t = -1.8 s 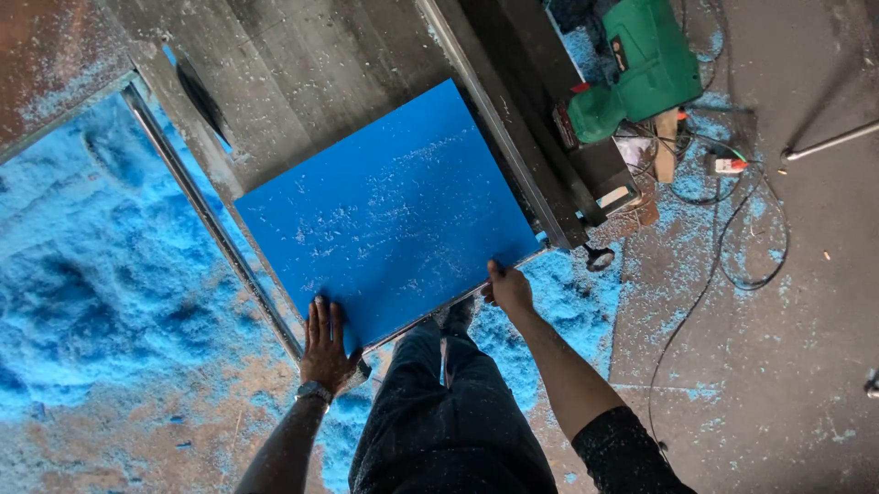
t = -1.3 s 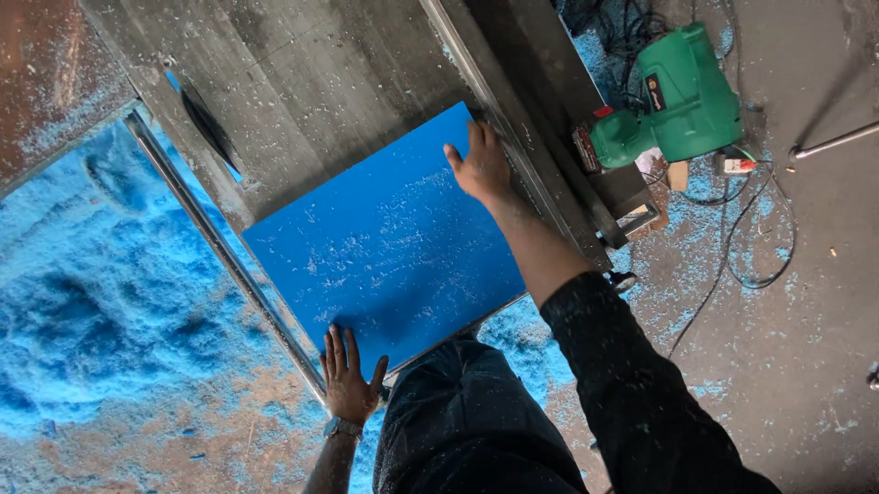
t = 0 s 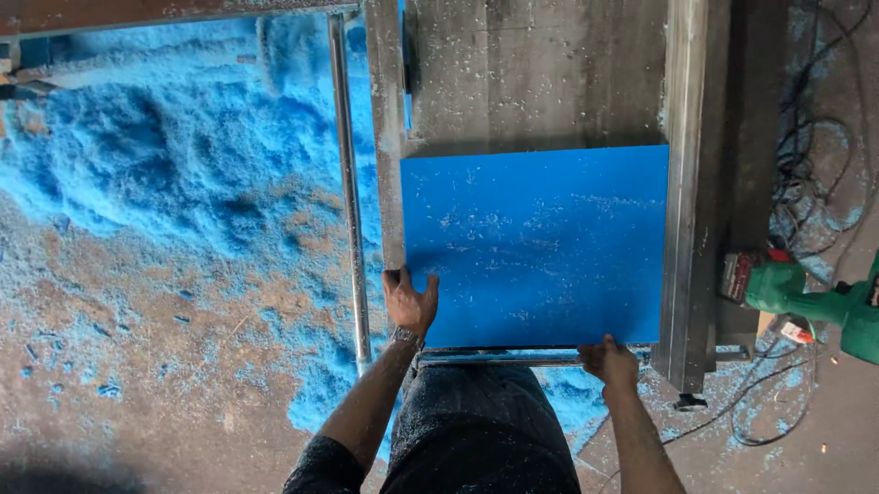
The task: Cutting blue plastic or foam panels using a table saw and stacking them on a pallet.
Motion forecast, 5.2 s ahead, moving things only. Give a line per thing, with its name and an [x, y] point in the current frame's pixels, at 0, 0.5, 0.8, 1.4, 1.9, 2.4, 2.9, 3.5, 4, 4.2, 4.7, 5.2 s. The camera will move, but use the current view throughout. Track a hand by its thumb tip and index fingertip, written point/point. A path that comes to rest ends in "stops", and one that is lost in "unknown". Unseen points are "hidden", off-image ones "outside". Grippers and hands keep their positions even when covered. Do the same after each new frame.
blue plastic panel: [533, 247] [524, 220] [529, 222] [558, 235] [561, 238] [555, 249] [560, 242] [560, 249] stops
left hand: [434, 275]/[403, 266] [435, 249]/[402, 242] [442, 259]/[404, 235] [520, 319]/[510, 257] [519, 318]/[509, 254] [521, 320]/[511, 255] [519, 317]/[512, 254] [524, 315]/[514, 253] [524, 316]/[513, 252] [522, 313]/[514, 252] [520, 315]/[515, 250] [520, 306]/[514, 248]
right hand: [608, 337]/[595, 346] [605, 312]/[592, 320] [589, 316]/[603, 323] [548, 317]/[575, 267] [542, 315]/[579, 263] [546, 313]/[582, 263] [543, 313]/[582, 262] [547, 308]/[582, 262] stops

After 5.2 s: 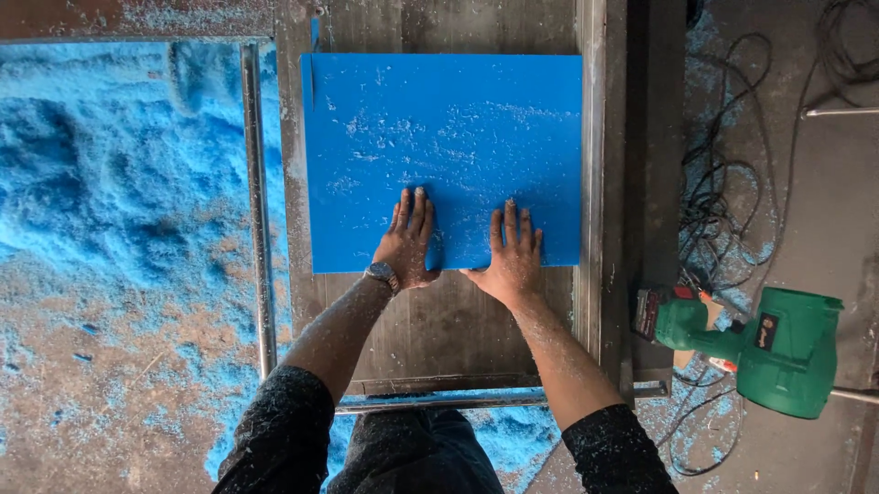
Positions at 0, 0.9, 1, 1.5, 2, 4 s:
blue plastic panel: [445, 162] [455, 152] [456, 149] [450, 141] [448, 132] outside
left hand: [435, 268]/[425, 201] [444, 274]/[427, 197] [443, 273]/[428, 196] [443, 271]/[427, 194] [446, 264]/[427, 190] [372, 492]/[365, 479]
right hand: [462, 269]/[497, 212] [465, 266]/[496, 206] [466, 266]/[496, 206] [464, 261]/[495, 203] [463, 257]/[496, 200] [432, 475]/[447, 472]

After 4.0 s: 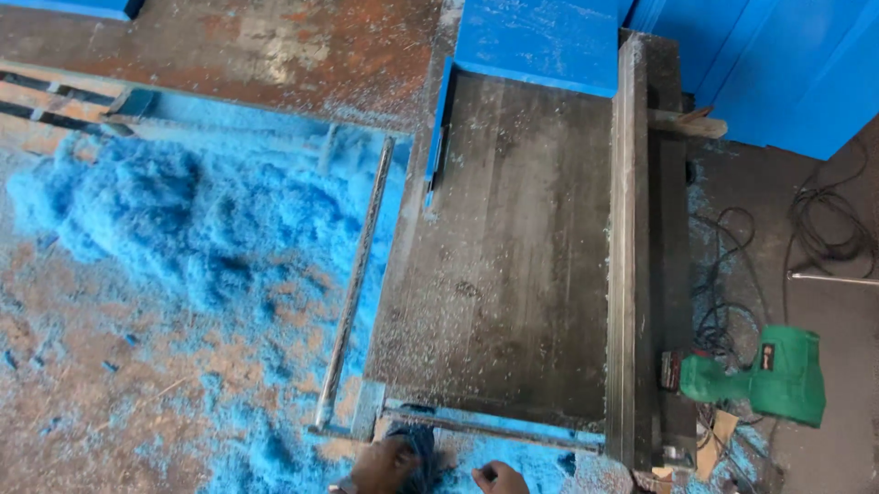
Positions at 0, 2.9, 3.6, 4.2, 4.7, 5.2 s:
blue plastic panel: [538, 30] [538, 30] [538, 30] [526, 15] outside outside
thin blue offcut strip: [441, 121] outside hidden hidden hidden hidden
left hand: [418, 460]/[409, 453] outside outside outside outside outside
right hand: [467, 470]/[479, 474] [315, 203]/[322, 218] [364, 37]/[390, 31] [361, 38]/[389, 32] [315, 135]/[329, 137] [321, 124]/[324, 137]

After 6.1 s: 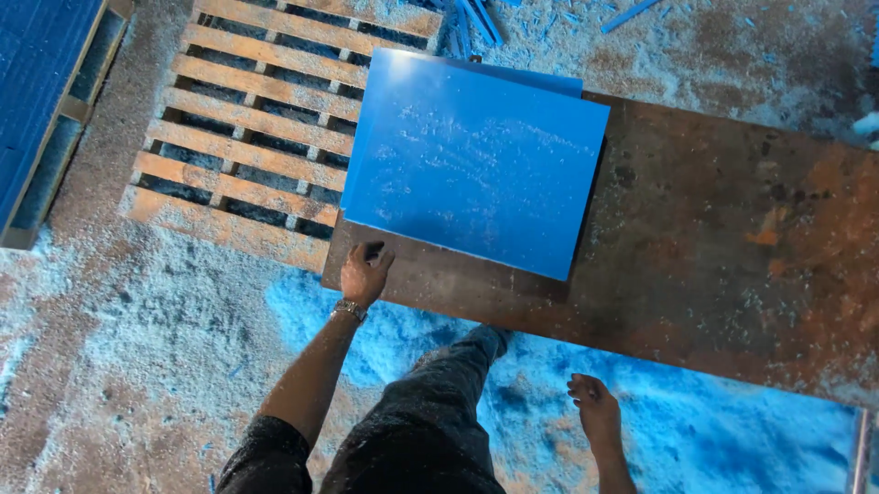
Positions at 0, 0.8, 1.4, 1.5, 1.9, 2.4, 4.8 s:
blue plastic panel: [475, 162] [475, 162] [473, 163] [473, 157] [469, 144] [458, 135] outside
small stack of blue panels: [460, 148] [460, 148] [460, 148] [460, 148] [460, 148] hidden outside
left hand: [390, 252]/[377, 244] [322, 253]/[319, 252] [374, 161]/[349, 154] [379, 155]/[351, 146] [367, 135]/[353, 137] [357, 129]/[353, 145] outside/[37, 53]
right hand: [576, 379]/[571, 377] [513, 336]/[515, 336] [573, 264]/[572, 284] [566, 253]/[574, 275] [550, 236]/[575, 250] [544, 210]/[555, 227] outside

